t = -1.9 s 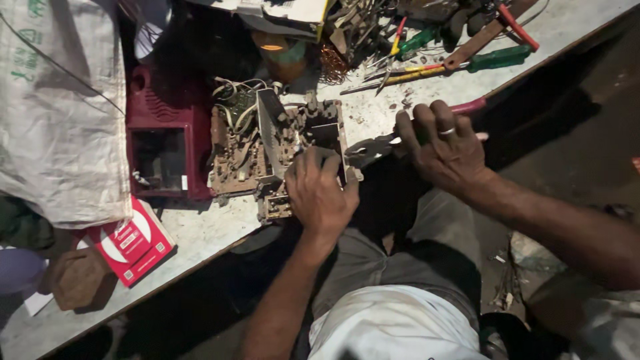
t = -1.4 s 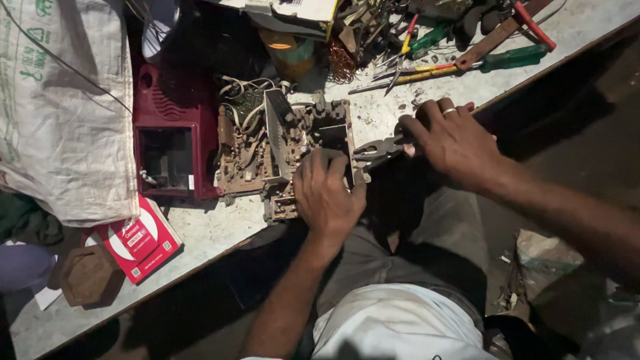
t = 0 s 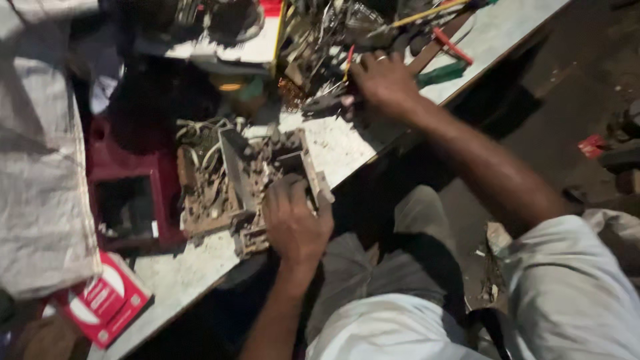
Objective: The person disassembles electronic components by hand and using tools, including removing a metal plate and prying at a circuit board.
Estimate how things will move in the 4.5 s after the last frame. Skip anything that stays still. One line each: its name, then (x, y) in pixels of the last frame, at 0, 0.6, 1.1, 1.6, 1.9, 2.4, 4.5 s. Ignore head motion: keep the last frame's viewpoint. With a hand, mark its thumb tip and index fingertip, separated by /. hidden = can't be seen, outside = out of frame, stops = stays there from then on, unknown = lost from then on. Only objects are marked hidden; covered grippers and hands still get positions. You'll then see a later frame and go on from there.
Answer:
dusty circuit board with metal plates: (250, 188) (255, 181) (248, 201) (446, 103) (401, 89) (238, 185) (248, 119)
pink-handled pliers: (352, 98) (369, 71) stops
left hand: (322, 191)/(306, 183) (332, 195)/(315, 178) (331, 201)/(316, 189) (456, 170)/(443, 157) (441, 174)/(430, 156) (307, 189)/(297, 178) unknown
right hand: (365, 87)/(356, 65) (325, 178)/(329, 174) (341, 196)/(333, 178) (466, 173)/(474, 154) (458, 164)/(460, 148) (313, 175)/(312, 166) (275, 170)/(272, 157)

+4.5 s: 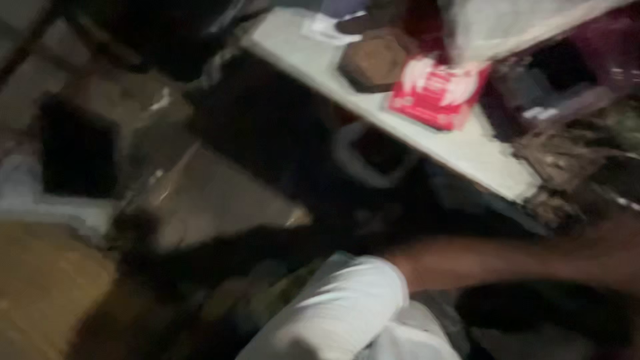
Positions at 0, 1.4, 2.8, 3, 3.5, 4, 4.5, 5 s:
dusty circuit board with metal plates: (580, 175) outside outside outside outside outside outside (639, 258)
right hand: (516, 211)/(524, 202) outside outside outside outside outside outside outside

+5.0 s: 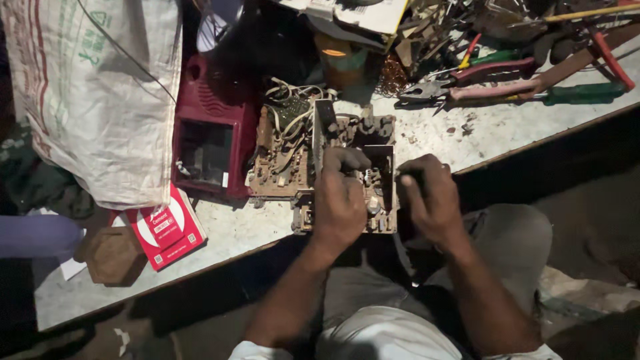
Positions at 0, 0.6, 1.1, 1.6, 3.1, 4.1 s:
dusty circuit board with metal plates: (322, 165) (309, 168) (310, 168) (318, 168) (329, 161) (351, 150)
left hand: (349, 180)/(357, 161) (280, 187)/(274, 170) (314, 184)/(297, 154) (321, 189)/(304, 156) (290, 193)/(276, 176) (335, 141)/(333, 119)
right hand: (406, 175)/(406, 168) (434, 176)/(440, 160) (430, 179)/(436, 166) (378, 177)/(395, 184) (394, 79)/(402, 74) (550, 99)/(564, 82)

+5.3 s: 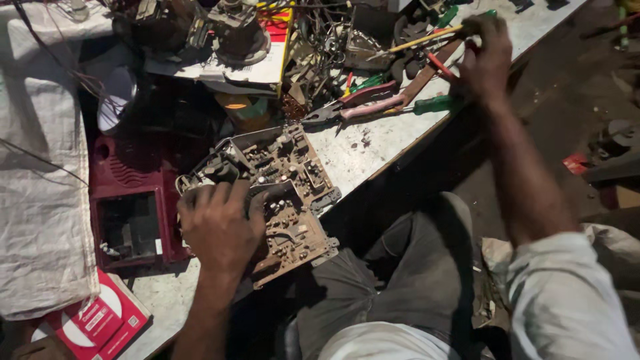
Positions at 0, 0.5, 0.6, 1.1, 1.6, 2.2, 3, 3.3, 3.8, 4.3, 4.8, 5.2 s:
long yellow-shaft screwdriver with green handle: (438, 36) hidden hidden hidden (364, 202) (345, 210) (349, 208) (347, 206) (347, 204) (349, 204) (351, 204) (365, 172)
left hand: (260, 194)/(244, 184) (256, 195)/(243, 185) (258, 194)/(243, 183) (217, 176)/(202, 156) (229, 155)/(228, 133) (232, 145)/(237, 134) stops

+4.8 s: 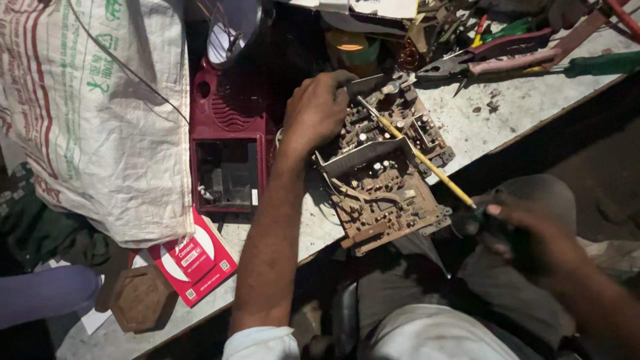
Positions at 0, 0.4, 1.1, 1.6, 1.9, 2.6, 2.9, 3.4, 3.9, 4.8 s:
long yellow-shaft screwdriver with green handle: (444, 179) (475, 145) (468, 162) (465, 163) (465, 163) (463, 164) (464, 165) (465, 165) (469, 163) (467, 169)
right hand: (492, 209)/(472, 208) (529, 188)/(516, 163) (515, 206)/(497, 173) (514, 205)/(499, 175) (518, 207)/(499, 177) (516, 209)/(497, 180) (517, 209)/(500, 180) (511, 210)/(501, 178) (519, 202)/(516, 201) (514, 202)/(504, 188)

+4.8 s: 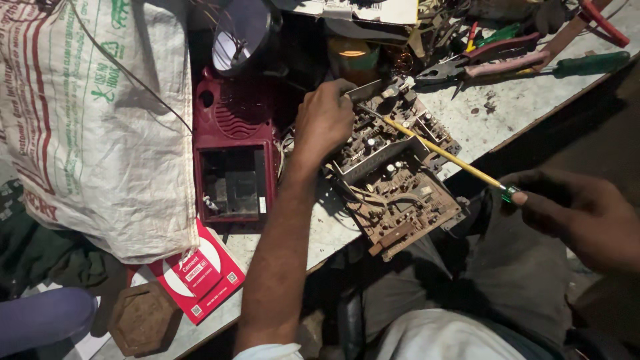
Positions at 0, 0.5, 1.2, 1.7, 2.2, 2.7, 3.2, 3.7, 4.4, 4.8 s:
dusty circuit board with metal plates: (392, 167) (392, 168) (374, 169) (358, 180) (366, 177) (355, 178) (372, 164) (374, 175) (379, 178) (382, 179)
long yellow-shaft screwdriver with green handle: (468, 168) (472, 170) (520, 168) (548, 161) (560, 152) (536, 103) (542, 71) stops
left hand: (345, 96)/(353, 86) (345, 95)/(349, 89) (341, 102)/(335, 84) (353, 107)/(357, 103) (375, 110)/(380, 109) (379, 117)/(376, 110) (398, 121)/(405, 110) (414, 137)/(426, 119) (428, 145)/(435, 134) (428, 148)/(433, 137)
right hand: (516, 197)/(504, 185) (515, 205)/(515, 187) (528, 218)/(532, 194) (541, 211)/(545, 192) (539, 201)/(544, 180) (519, 141)/(522, 113) (471, 125)/(473, 99) (419, 137)/(415, 125) (427, 143)/(420, 129) (436, 154)/(426, 131)

